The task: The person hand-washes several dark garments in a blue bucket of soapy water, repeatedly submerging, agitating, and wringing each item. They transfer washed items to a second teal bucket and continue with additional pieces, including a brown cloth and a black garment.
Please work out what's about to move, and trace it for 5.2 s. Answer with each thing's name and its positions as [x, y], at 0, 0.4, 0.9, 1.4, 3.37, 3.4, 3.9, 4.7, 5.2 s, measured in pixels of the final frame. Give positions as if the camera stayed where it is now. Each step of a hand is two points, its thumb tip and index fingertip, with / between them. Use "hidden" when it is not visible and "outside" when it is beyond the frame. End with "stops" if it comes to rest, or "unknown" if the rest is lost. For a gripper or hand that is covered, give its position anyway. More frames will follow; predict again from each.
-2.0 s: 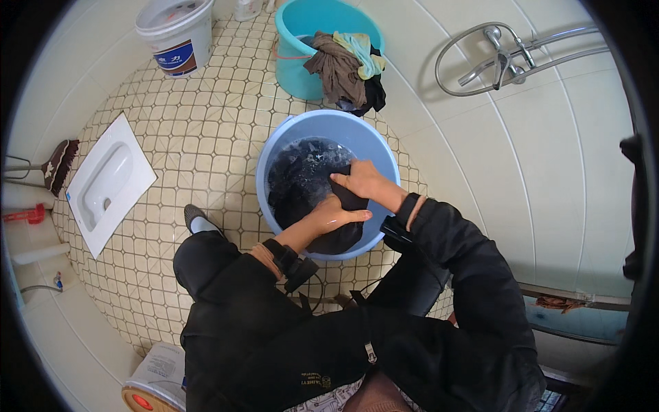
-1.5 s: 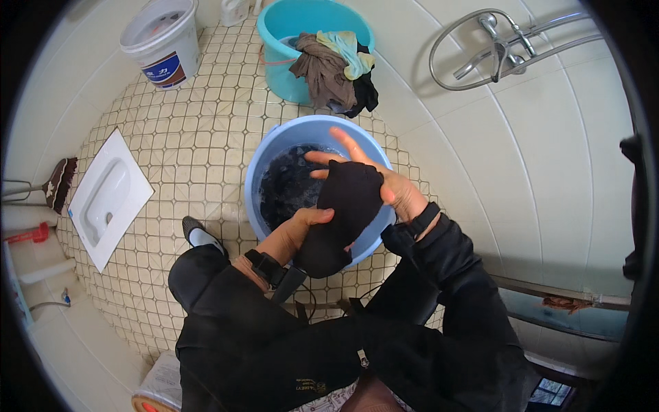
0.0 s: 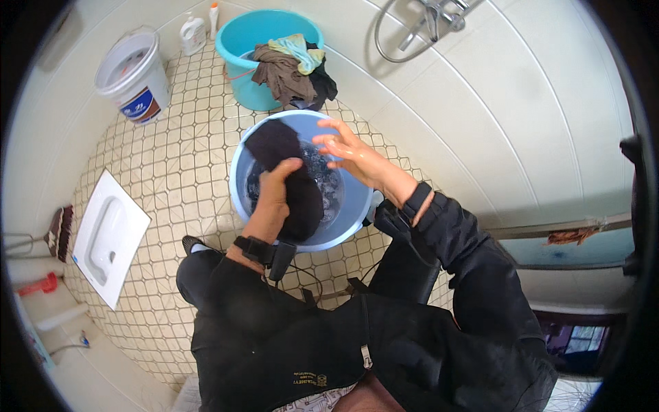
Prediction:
black garment: [290, 183] [263, 172] [278, 177] [314, 215] [286, 206] [287, 206] [298, 208] [293, 223] [294, 208]
left hand: [297, 161]/[299, 158] [227, 156]/[249, 145] [261, 189]/[264, 164] [318, 248]/[315, 204] [290, 191]/[282, 199] [292, 191]/[283, 199] [330, 195]/[326, 194] [312, 206]/[305, 197] [313, 179]/[306, 169]
right hand: [329, 143]/[318, 141] [303, 192]/[268, 214] [300, 154]/[282, 156] [291, 202]/[292, 196] [311, 151]/[278, 166] [310, 150]/[281, 161] [291, 182]/[300, 161] [324, 174]/[318, 155] [348, 147]/[295, 133]

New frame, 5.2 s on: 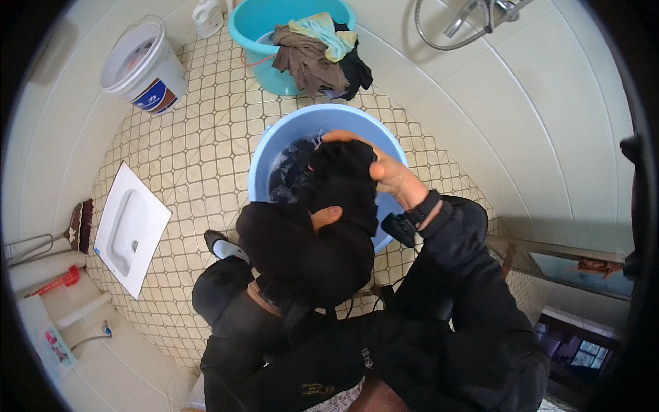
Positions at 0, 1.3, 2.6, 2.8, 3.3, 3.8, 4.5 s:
black garment: [319, 237] [337, 228] [355, 227] [321, 206] [322, 146] outside [326, 43]
left hand: [342, 206]/[334, 187] [355, 205]/[342, 193] [370, 249]/[373, 217] [325, 210]/[345, 192] [342, 186]/[350, 189] [326, 199]/[331, 193] [315, 202]/[318, 192]
right hand: [387, 168]/[322, 140] [354, 117]/[320, 125] [331, 184]/[335, 168] [339, 174]/[343, 131] [360, 157]/[364, 108] outside [308, 34]/[324, 16]

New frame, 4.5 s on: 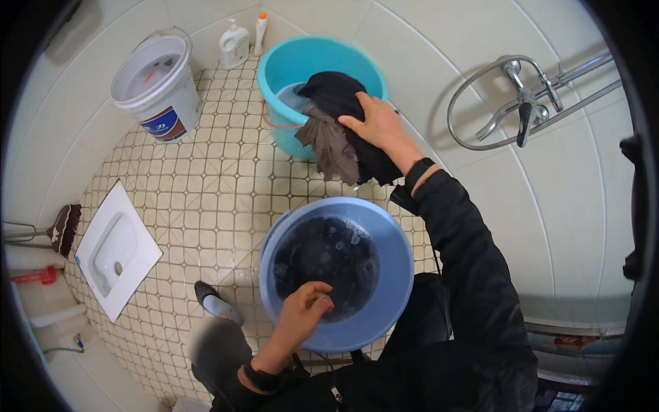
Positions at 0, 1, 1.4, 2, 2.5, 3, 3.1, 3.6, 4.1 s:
black garment: [355, 118] [360, 143] stops
navy blue garment with white tag: [321, 260] [321, 260] [316, 286] [358, 301] [419, 316] [373, 335] [356, 324] [361, 320] [385, 341]
left hand: [326, 300]/[329, 289] [278, 273]/[283, 264] [278, 275]/[285, 267] [314, 291]/[307, 264] [317, 284]/[314, 245] [321, 275]/[322, 266] [319, 275]/[317, 267] [349, 303]/[333, 310] [305, 297]/[316, 297]
right hand: [344, 112]/[362, 91] [320, 274]/[305, 230] [311, 286]/[310, 272] [414, 292]/[407, 285] [503, 311]/[519, 286] [431, 358]/[435, 344] [401, 343]/[395, 332] [348, 289]/[346, 242] [381, 281]/[374, 262]

